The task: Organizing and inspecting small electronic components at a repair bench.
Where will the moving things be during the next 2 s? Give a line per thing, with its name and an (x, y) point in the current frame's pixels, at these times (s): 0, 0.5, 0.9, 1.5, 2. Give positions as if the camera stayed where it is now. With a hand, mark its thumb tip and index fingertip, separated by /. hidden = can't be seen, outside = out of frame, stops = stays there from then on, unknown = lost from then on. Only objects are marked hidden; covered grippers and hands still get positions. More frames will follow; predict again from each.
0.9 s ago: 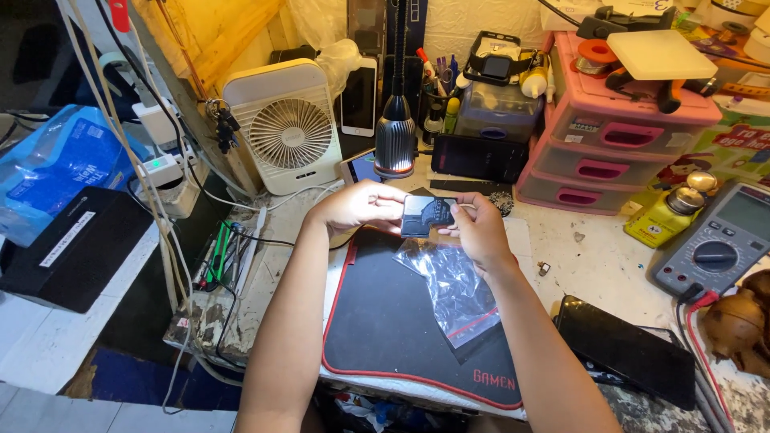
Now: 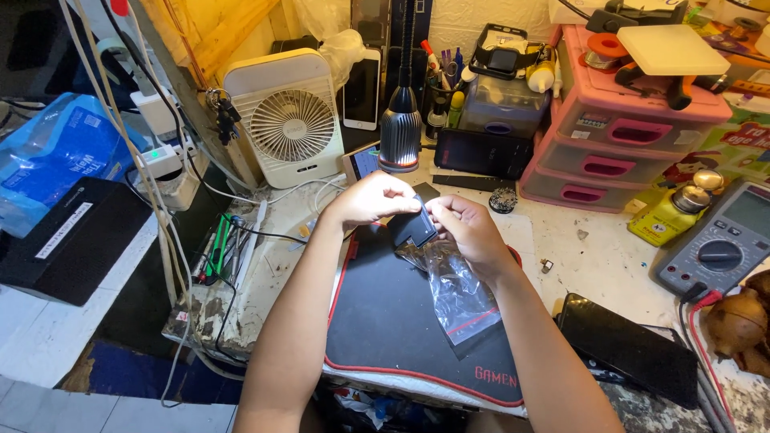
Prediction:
left hand: (417, 207)/(419, 209) (424, 214)/(422, 216) (424, 214)/(424, 218) (425, 219)/(424, 223) (426, 220)/(422, 224)

